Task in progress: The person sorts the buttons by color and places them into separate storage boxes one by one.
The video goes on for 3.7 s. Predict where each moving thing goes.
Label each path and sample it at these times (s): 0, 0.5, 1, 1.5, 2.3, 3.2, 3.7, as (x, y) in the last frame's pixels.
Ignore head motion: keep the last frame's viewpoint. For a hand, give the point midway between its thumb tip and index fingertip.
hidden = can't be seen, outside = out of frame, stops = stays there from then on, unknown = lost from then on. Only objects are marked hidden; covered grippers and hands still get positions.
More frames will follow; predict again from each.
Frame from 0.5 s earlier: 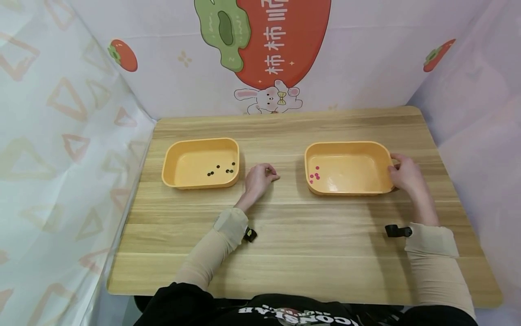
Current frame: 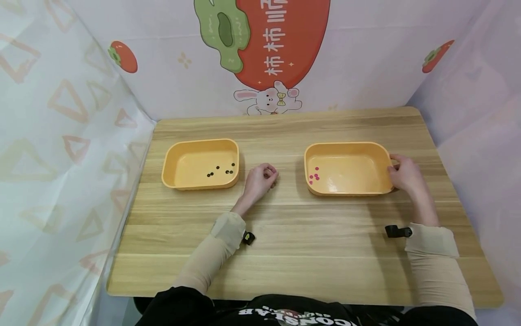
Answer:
small pink button: hidden hidden hidden hidden (312, 167) (328, 159) (338, 162)
left hand: (278, 174) (281, 181) (282, 182) (289, 177) (312, 168) (330, 161) (339, 164)

